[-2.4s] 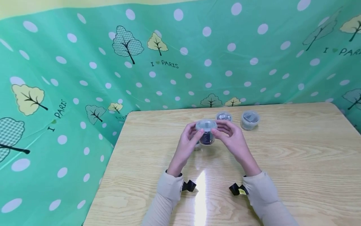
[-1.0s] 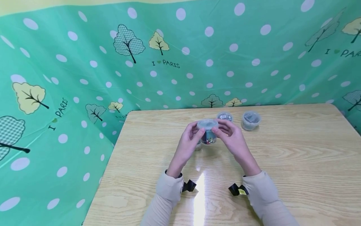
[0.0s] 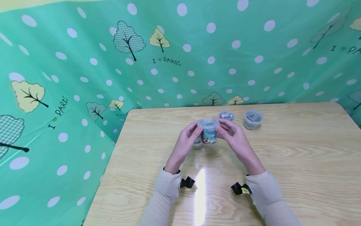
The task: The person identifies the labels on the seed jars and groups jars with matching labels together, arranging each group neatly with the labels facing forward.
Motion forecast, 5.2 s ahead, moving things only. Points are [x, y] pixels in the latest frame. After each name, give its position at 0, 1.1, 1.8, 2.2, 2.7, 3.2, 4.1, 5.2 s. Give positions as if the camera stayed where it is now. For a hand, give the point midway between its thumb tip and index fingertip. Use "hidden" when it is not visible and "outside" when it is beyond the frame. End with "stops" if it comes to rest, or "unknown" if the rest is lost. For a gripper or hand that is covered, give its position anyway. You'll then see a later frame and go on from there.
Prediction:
clear seed jar with teal label: [208, 131] [207, 131] [207, 129] [207, 129] [207, 130] [207, 128] [201, 123] [195, 116]
left hand: [200, 124] [201, 125] [202, 125] [201, 124] [200, 123] [199, 122] [194, 117] [189, 113]
right hand: [214, 123] [214, 123] [213, 124] [216, 122] [214, 121] [213, 121] [207, 116] [200, 113]

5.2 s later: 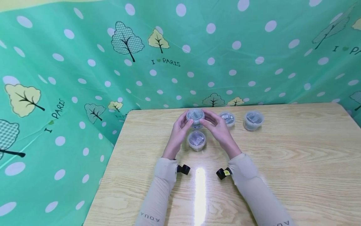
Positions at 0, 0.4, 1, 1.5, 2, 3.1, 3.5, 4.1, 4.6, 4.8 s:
left hand: [188, 114] [188, 116] [188, 119] [187, 118] [183, 114] [200, 117] [208, 116] [217, 117] [219, 116] [220, 116]
right hand: [200, 115] [198, 116] [199, 119] [200, 118] [201, 115] [218, 113] [228, 110] [233, 112] [232, 113] [231, 115]

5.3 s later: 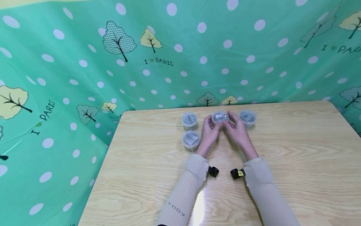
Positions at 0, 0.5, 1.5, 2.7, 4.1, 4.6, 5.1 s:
clear seed jar with orange label: [220, 120] [220, 120] [221, 117] [216, 119] [209, 127] stops
left hand: [214, 118] [215, 118] [216, 115] [208, 115] [199, 119] stops
right hand: [225, 116] [225, 118] [225, 113] [224, 114] [214, 120] stops

